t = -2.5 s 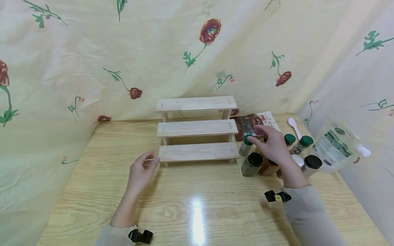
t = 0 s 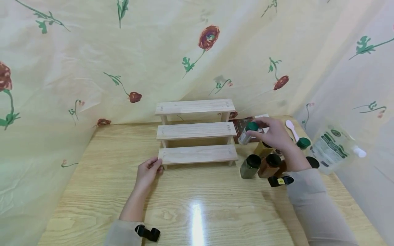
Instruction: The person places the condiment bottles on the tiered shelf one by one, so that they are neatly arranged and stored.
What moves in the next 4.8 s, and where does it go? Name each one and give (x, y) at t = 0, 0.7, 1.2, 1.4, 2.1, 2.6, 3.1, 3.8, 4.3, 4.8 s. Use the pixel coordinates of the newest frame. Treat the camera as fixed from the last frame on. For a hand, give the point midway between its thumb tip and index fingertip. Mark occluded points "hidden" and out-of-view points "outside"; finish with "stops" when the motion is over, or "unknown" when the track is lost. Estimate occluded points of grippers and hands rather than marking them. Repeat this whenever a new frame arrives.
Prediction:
green-capped shaker with pale label: (248, 133) (243, 119) (229, 115) (226, 113) (208, 108) (196, 102) (184, 98) (173, 98) (170, 96) (169, 97)
right hand: (256, 128) (250, 112) (237, 107) (233, 105) (213, 100) (201, 94) (187, 89) (176, 100) (174, 102) (192, 105)

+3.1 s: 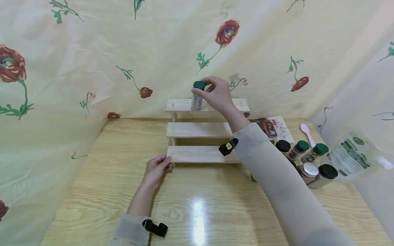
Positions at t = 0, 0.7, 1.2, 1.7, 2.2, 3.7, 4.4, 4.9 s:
green-capped shaker with pale label: (198, 96) (186, 95) (182, 92) stops
right hand: (202, 86) (189, 98) (187, 99) (205, 103) (229, 117) (284, 135) (288, 143) (286, 148)

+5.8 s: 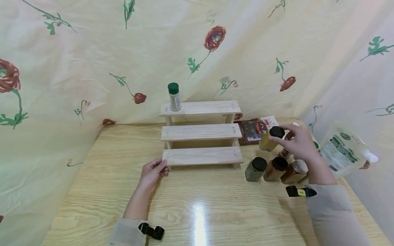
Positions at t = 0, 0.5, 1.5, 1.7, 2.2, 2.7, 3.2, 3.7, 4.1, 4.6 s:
black-capped jar of yellow powder: (272, 139) (266, 126) (245, 112) (241, 109) (226, 102) (216, 98) (205, 95) (200, 95) stops
right hand: (280, 133) (275, 117) (251, 103) (246, 100) (231, 93) (220, 88) (208, 84) (203, 85) (212, 90) (227, 104)

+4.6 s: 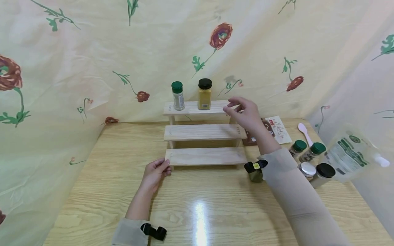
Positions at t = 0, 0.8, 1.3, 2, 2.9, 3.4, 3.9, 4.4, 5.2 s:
green-capped shaker of reddish spice: (296, 149) (296, 149) (296, 149) (296, 149) (298, 152) (297, 151) (296, 144) (288, 129) (264, 106)
right hand: (232, 104) (259, 122) (276, 129) (298, 138) (305, 143) (304, 144) (304, 136) (298, 119) (273, 95)

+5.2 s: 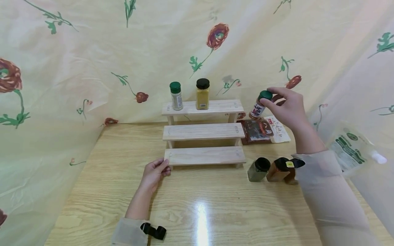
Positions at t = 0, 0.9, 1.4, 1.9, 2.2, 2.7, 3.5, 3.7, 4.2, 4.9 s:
green-capped shaker of reddish spice: (260, 105) (237, 94) (230, 93) stops
right hand: (270, 94) (245, 83) (237, 83) (244, 93) (252, 104) (266, 113) (302, 127) (308, 131) (318, 138) (317, 141)

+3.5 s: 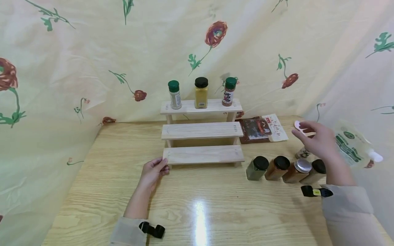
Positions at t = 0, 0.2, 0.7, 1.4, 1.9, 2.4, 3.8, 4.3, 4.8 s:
green-capped shaker with dark-printed label: (303, 152) (303, 152) (310, 150) (309, 149) (302, 140) (291, 135) (242, 129) (226, 125) (209, 123)
right hand: (302, 127) (307, 131) (317, 139) (316, 142) (308, 134) (296, 127) (249, 120) (233, 117) (218, 115)

